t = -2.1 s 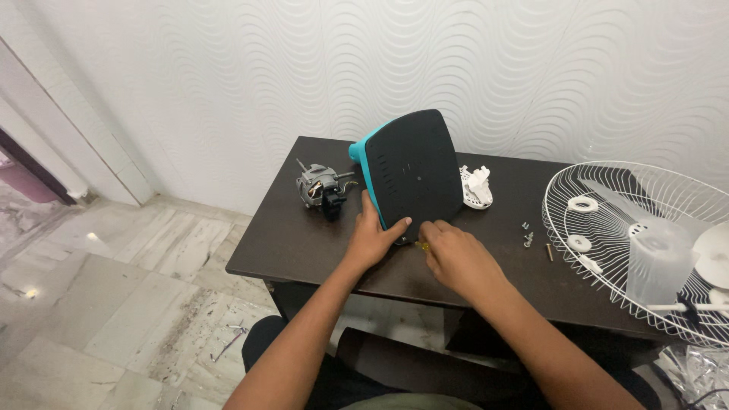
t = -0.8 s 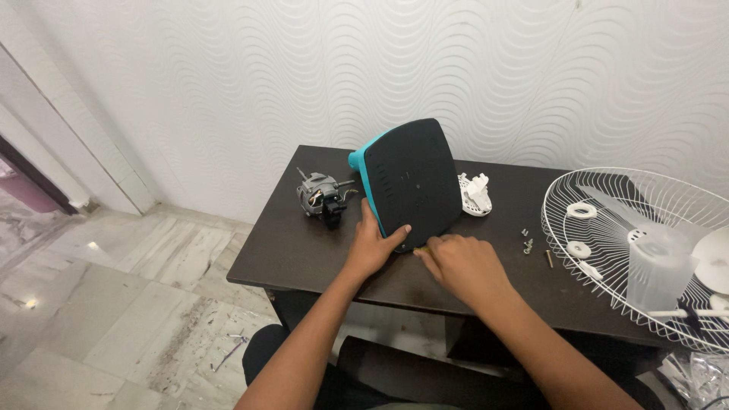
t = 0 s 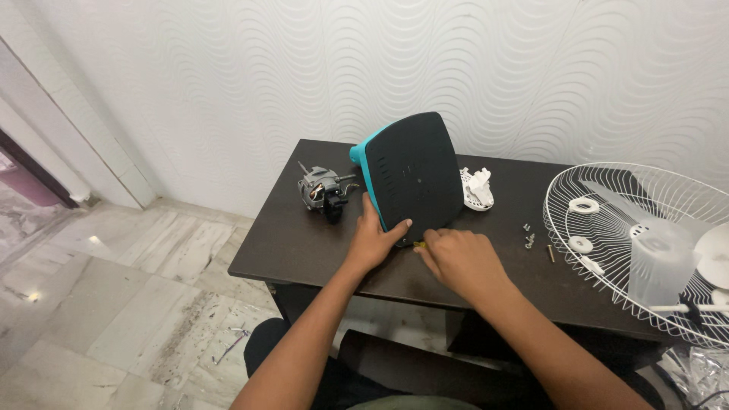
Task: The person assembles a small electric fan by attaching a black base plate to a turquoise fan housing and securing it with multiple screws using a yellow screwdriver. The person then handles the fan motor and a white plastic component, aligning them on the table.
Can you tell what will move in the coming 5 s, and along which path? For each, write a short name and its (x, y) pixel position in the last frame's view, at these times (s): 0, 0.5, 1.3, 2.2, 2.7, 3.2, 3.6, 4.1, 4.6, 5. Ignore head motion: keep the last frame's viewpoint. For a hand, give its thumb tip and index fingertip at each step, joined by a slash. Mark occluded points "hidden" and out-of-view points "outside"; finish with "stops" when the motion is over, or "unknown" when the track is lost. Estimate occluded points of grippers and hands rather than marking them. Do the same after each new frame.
yellow screwdriver: (420, 245) (419, 244) (417, 246) hidden hidden hidden hidden (422, 245) (429, 254) (433, 260)
right hand: (418, 251)/(437, 250) (415, 250)/(434, 247) (418, 252)/(429, 248) (416, 254)/(424, 250) (425, 254)/(425, 251) (423, 254)/(421, 241) (425, 258)/(424, 250) (415, 247)/(417, 250) stops

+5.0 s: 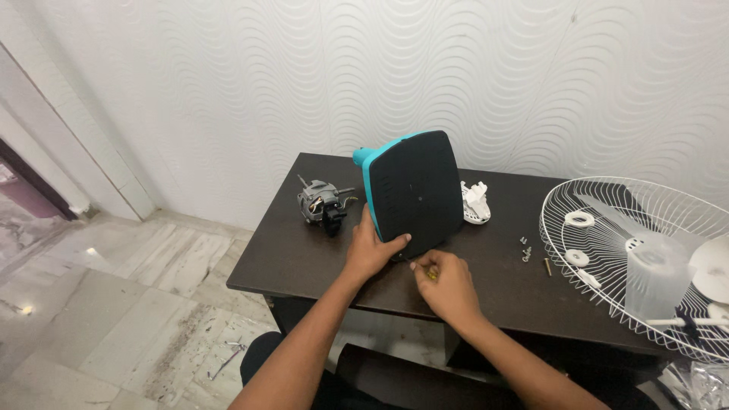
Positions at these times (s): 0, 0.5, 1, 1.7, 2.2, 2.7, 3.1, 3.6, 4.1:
yellow screwdriver: (431, 272) (461, 267) (479, 270) stops
small silver screw: (401, 255) (400, 258) hidden hidden hidden hidden hidden (376, 236) (365, 222)
small silver screw: (523, 240) (523, 240) hidden hidden hidden hidden (465, 240) (441, 244) (438, 246)
left hand: (407, 237)/(384, 201) (406, 238)/(386, 199) (393, 225)/(368, 203) (392, 225)/(368, 206) (391, 225)/(368, 205) (394, 227)/(369, 206) (395, 230)/(358, 197) (397, 242)/(361, 190) (381, 220)/(378, 209)
right hand: (416, 263)/(416, 266) (451, 271)/(458, 262) (512, 233)/(519, 221) (522, 249)/(535, 237) (523, 250)/(534, 240) (525, 240)/(530, 232) (466, 244)/(467, 238) (443, 251)/(442, 239) (440, 247)/(444, 241)

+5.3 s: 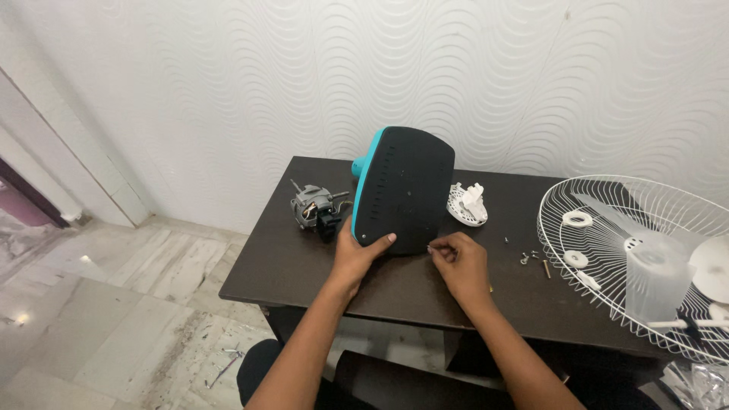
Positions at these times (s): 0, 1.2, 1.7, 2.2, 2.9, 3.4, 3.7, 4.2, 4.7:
yellow screwdriver: (476, 276) (476, 276) (463, 257) (455, 251) (452, 262) stops
right hand: (431, 250)/(431, 244) (428, 251)/(431, 248) (452, 258)/(464, 239) (455, 256)/(453, 242) (453, 268)/(446, 257) (451, 265)/(447, 256) (451, 266)/(446, 257) (445, 269)/(451, 256) (445, 263)/(453, 255)

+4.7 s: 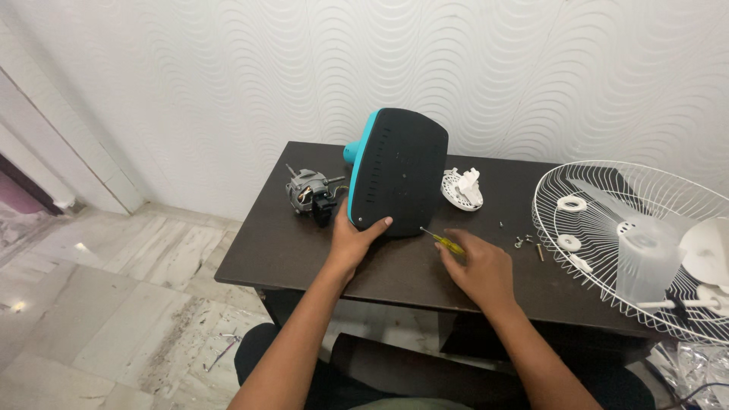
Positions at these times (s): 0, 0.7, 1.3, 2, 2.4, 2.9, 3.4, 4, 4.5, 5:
left hand: (390, 219)/(371, 192) (389, 218)/(371, 192) (391, 218)/(372, 191) (391, 220)/(374, 196) (391, 220)/(374, 195) (390, 219)/(371, 194) (391, 219)/(377, 194) (390, 224)/(380, 209) (393, 225)/(386, 205) (394, 226)/(388, 205)

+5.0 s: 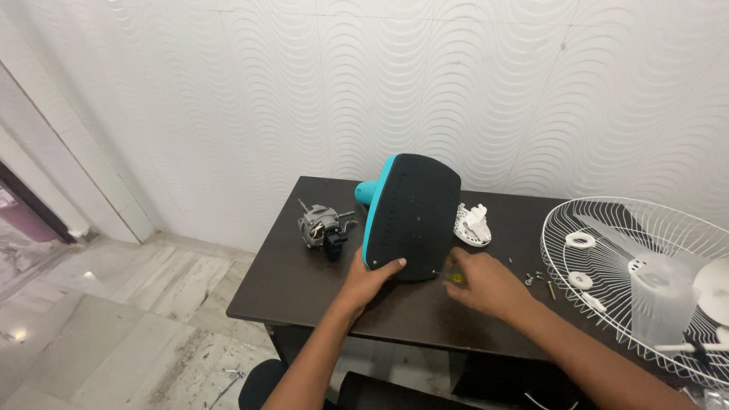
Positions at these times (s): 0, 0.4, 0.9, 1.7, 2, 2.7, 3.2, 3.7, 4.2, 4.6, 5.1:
yellow screwdriver: (454, 277) (447, 276) (447, 276) (450, 279) (452, 275) (446, 274) (451, 272) (437, 288) (416, 289) stops
small silver screw: (375, 261) (373, 261) (374, 262) (374, 258) (373, 258) (373, 258) (380, 259) (392, 272) (391, 275) stops
small silver screw: (434, 271) (432, 271) (432, 274) (432, 271) (433, 271) (431, 270) (436, 263) (442, 252) stops
right hand: (448, 285)/(453, 273) (447, 280)/(461, 280) (468, 288)/(454, 276) (447, 284)/(449, 285) (444, 276)/(448, 280) (447, 272)/(448, 282) (449, 276)/(452, 277) (430, 292)/(428, 276) (416, 297)/(411, 284) (415, 297)/(409, 284) (401, 282)/(402, 282)

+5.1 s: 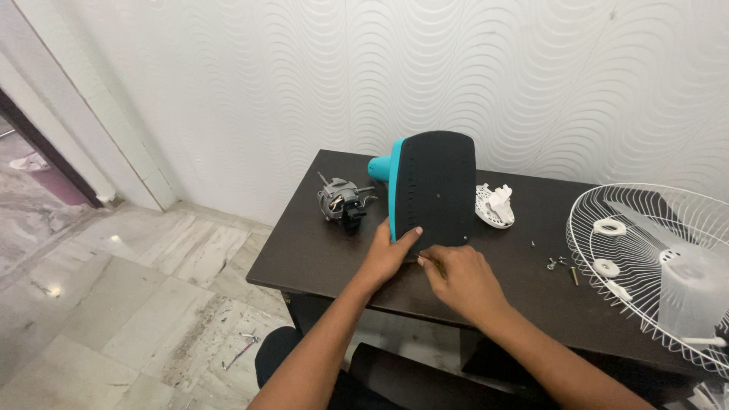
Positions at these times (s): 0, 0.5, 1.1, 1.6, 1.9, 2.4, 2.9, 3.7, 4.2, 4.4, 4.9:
yellow screwdriver: (435, 264) (472, 279) (515, 282) stops
white plastic motor cover with bracket: (494, 205) (494, 205) (494, 205) (494, 205) (494, 205) (494, 205) (497, 200) (514, 217) (529, 226) (536, 227) (536, 227)
small silver screw: (409, 254) hidden hidden hidden hidden hidden hidden (403, 192) (394, 197) (390, 199) (381, 204)
small silver screw: (465, 238) (465, 241) (463, 243) (465, 242) (462, 245) (449, 261) (445, 258) (415, 256) (407, 174) (407, 170) (439, 136)
left hand: (419, 231)/(418, 221) (421, 232)/(419, 218) (419, 235)/(406, 211) (421, 238)/(408, 211) (422, 243)/(404, 210) (418, 230)/(405, 202) (411, 223)/(393, 202) (414, 206)/(391, 187) (420, 235)/(391, 196) (419, 235)/(401, 209) (398, 187)/(382, 171)
right hand: (422, 260)/(423, 259) (456, 273)/(450, 265) (529, 256)/(530, 246) (539, 254)/(535, 250) (524, 259)/(529, 256) (517, 254)/(512, 234) (498, 239)/(487, 204) (521, 257)/(521, 242) (531, 259)/(533, 246) (493, 252)/(493, 236) (460, 268)/(457, 233)

